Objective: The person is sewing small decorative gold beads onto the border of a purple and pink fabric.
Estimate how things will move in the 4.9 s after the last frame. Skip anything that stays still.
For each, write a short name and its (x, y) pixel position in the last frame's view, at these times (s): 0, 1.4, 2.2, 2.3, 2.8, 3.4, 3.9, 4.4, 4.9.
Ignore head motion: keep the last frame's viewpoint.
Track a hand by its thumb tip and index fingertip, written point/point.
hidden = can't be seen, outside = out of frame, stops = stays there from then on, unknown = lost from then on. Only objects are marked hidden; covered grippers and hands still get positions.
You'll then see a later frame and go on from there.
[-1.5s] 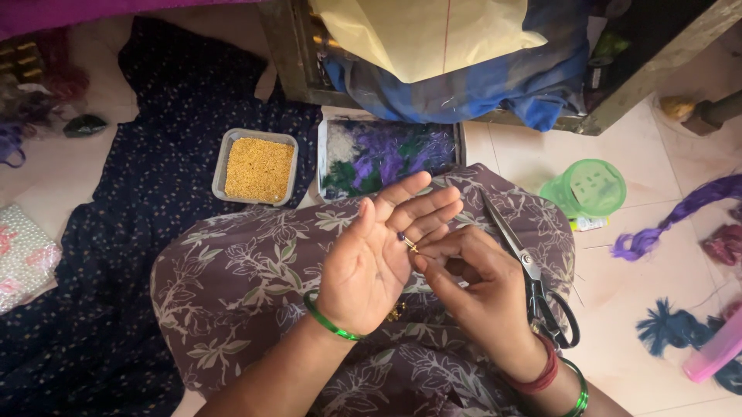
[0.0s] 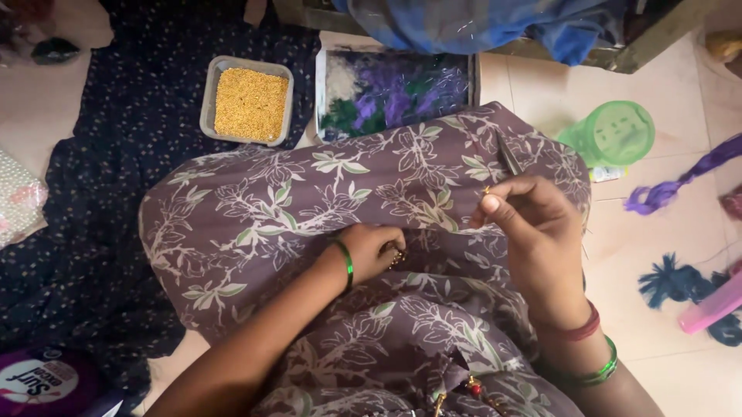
sewing needle with thread: (485, 193) (437, 248) (431, 247) (432, 245) (443, 241) (434, 236) (453, 233) (458, 203) (459, 208)
small purple and gold bead drop: (486, 190) (431, 244) (430, 246) (431, 244) (445, 239) (436, 235) (455, 230) (462, 206) (460, 209)
left hand: (394, 252)/(400, 244) (412, 245)/(425, 232) (421, 253)/(444, 212) (424, 252)/(449, 210) (354, 212)/(354, 205) (262, 114)/(265, 109) (254, 97)/(255, 95) (423, 194)/(437, 176) (439, 208)/(460, 195)
right hand: (491, 202)/(494, 196) (454, 264)/(453, 257) (444, 263)/(442, 255) (442, 261)/(442, 252) (450, 251)/(448, 247) (444, 243)/(443, 240) (461, 239)/(462, 235) (471, 222)/(472, 212) (471, 228)/(473, 218)

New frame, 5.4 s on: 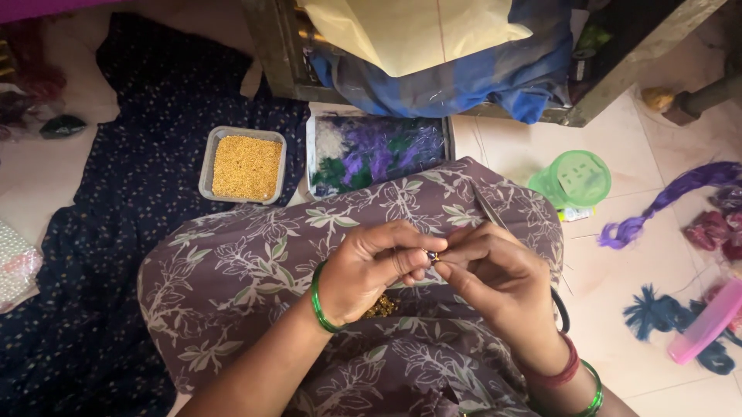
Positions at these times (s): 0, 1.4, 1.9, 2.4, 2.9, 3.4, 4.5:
purple and pink saree with gold pattern: (23, 14) (23, 14) (23, 14) outside outside outside outside
sewing needle with thread: (432, 256) (435, 169) (542, 190) (623, 206) (686, 219) (454, 84) (437, 89)
small purple and gold bead drop: (432, 256) hidden hidden hidden (429, 38) (430, 49) (438, 63)
left hand: (420, 259)/(436, 244) (425, 165)/(439, 172) (422, 116)/(427, 107) (438, 42)/(440, 28) (413, 46)/(407, 55) (419, 55)/(409, 57) (422, 68)/(431, 69)
right hand: (443, 272)/(445, 265) (436, 179)/(441, 145) outside outside (713, 222)/(713, 232) (466, 89)/(461, 73) (444, 103)/(445, 91)

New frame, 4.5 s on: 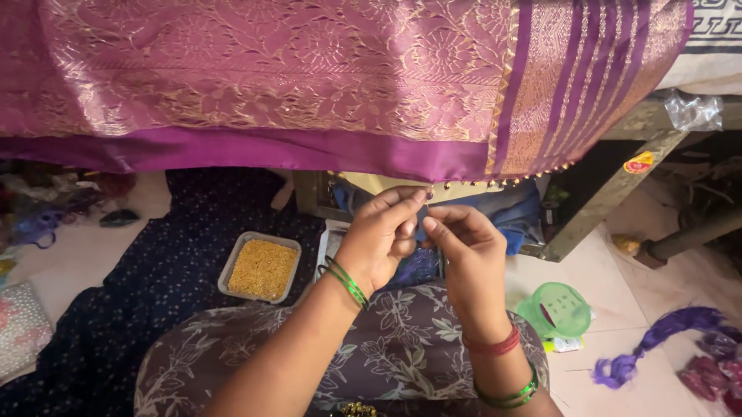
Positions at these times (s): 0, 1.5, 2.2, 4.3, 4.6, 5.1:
purple and pink saree with gold pattern: (342, 87) (337, 85) (340, 85) (308, 81) (312, 79) (322, 91)
small purple and gold bead drop: (428, 193) (436, 193) (433, 195) (421, 181) (427, 178) (432, 183)
left hand: (416, 196)/(422, 197) (423, 198)/(430, 192) (423, 186)/(416, 203) (409, 174)/(416, 179) (417, 182)/(420, 179) (406, 180)/(403, 183)
right hand: (431, 222)/(432, 213) (440, 212)/(460, 206) (437, 209)/(465, 207) outside outside/(725, 368) (740, 406)/(721, 393)

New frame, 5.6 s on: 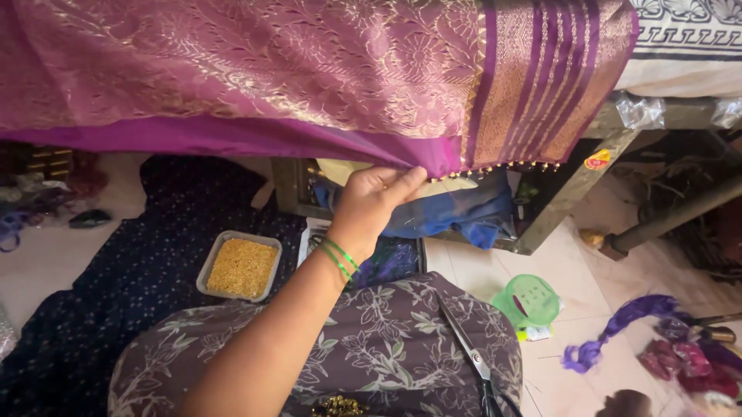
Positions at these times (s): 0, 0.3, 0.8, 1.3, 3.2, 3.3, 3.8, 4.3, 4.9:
purple and pink saree with gold pattern: (313, 79) (318, 82) (326, 82) (330, 86) (324, 88) (327, 86) (322, 81) (322, 83) (316, 79)
sewing needle with thread: hidden (592, 286) (421, 171) (409, 173) hidden (532, 306) (405, 179) (393, 170) (374, 361)
left hand: (419, 177)/(426, 179) (400, 168)/(409, 180) (397, 173)/(413, 176) (392, 173)/(406, 178) (379, 171)/(386, 180) (382, 171)/(386, 179) (386, 177)/(394, 186) (395, 176)/(386, 193) (383, 175)/(395, 186)
right hand: (632, 397)/(633, 398) (603, 285)/(607, 279) (455, 174)/(431, 161) (439, 171)/(416, 162) (568, 368)/(570, 363) (541, 318)/(535, 305) (437, 179)/(414, 172) (424, 192)/(395, 173) (386, 364)/(384, 363)

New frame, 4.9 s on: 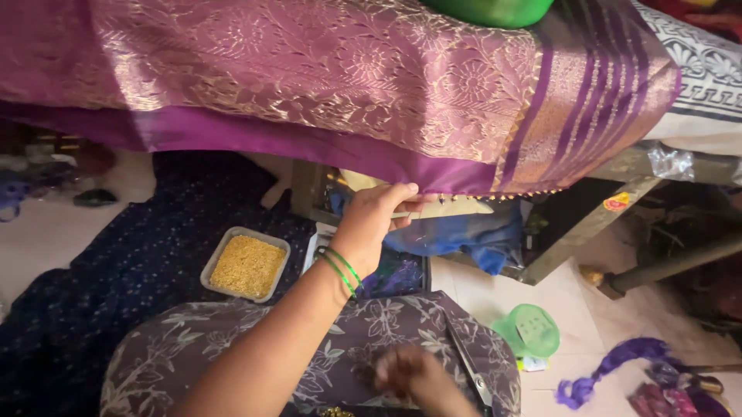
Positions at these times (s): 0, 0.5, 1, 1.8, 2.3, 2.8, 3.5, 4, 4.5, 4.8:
purple and pink saree with gold pattern: (348, 86) (350, 89) (355, 86) (355, 86) (408, 123) (460, 115) (414, 85) (375, 67) (441, 114) (441, 114)
green round container: (487, 12) (487, 12) (487, 12) (487, 12) (529, 17) (552, 30) (584, 20) (621, 8) (621, 8) hidden
left hand: (409, 187)/(420, 199) (404, 183)/(415, 194) (404, 232)/(411, 234) outside outside outside (363, 154)/(362, 121) (236, 187)/(237, 182) (345, 208)/(349, 200) (413, 267)/(416, 259)

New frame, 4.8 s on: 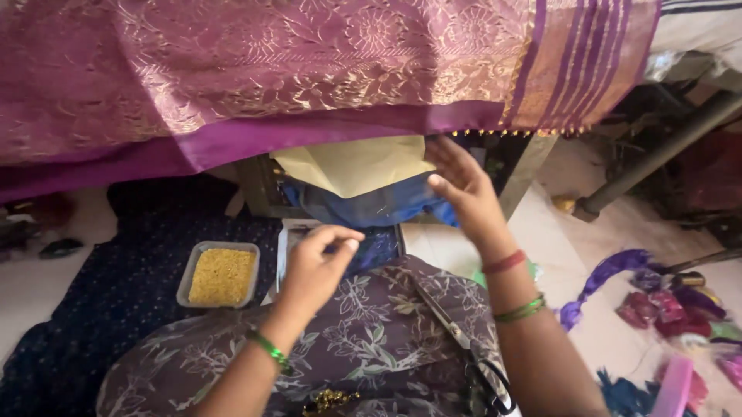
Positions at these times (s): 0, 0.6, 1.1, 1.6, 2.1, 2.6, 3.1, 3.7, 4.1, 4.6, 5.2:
sewing needle with thread: hidden (448, 294) (427, 272) (560, 282) (412, 284) (361, 346) (371, 337) (372, 339) (372, 336) (376, 335) (389, 333)
left hand: (354, 244)/(358, 236) (439, 295)/(447, 308) (420, 270)/(426, 280) (387, 343)/(379, 349) (333, 373)/(336, 368) (352, 358)/(361, 354) (345, 363)/(356, 355) (302, 369)/(309, 367) (308, 384)/(307, 380) (299, 390)/(293, 383) (233, 265)/(231, 263)
right hand: (429, 179)/(437, 141) (488, 339)/(480, 336) (589, 335)/(583, 331) (567, 284)/(572, 284) (419, 278)/(423, 274) (375, 348)/(366, 340) (383, 338)/(375, 330) (384, 341)/(377, 332) (384, 339)/(376, 329) (386, 338)/(379, 329) (399, 338)/(394, 329)

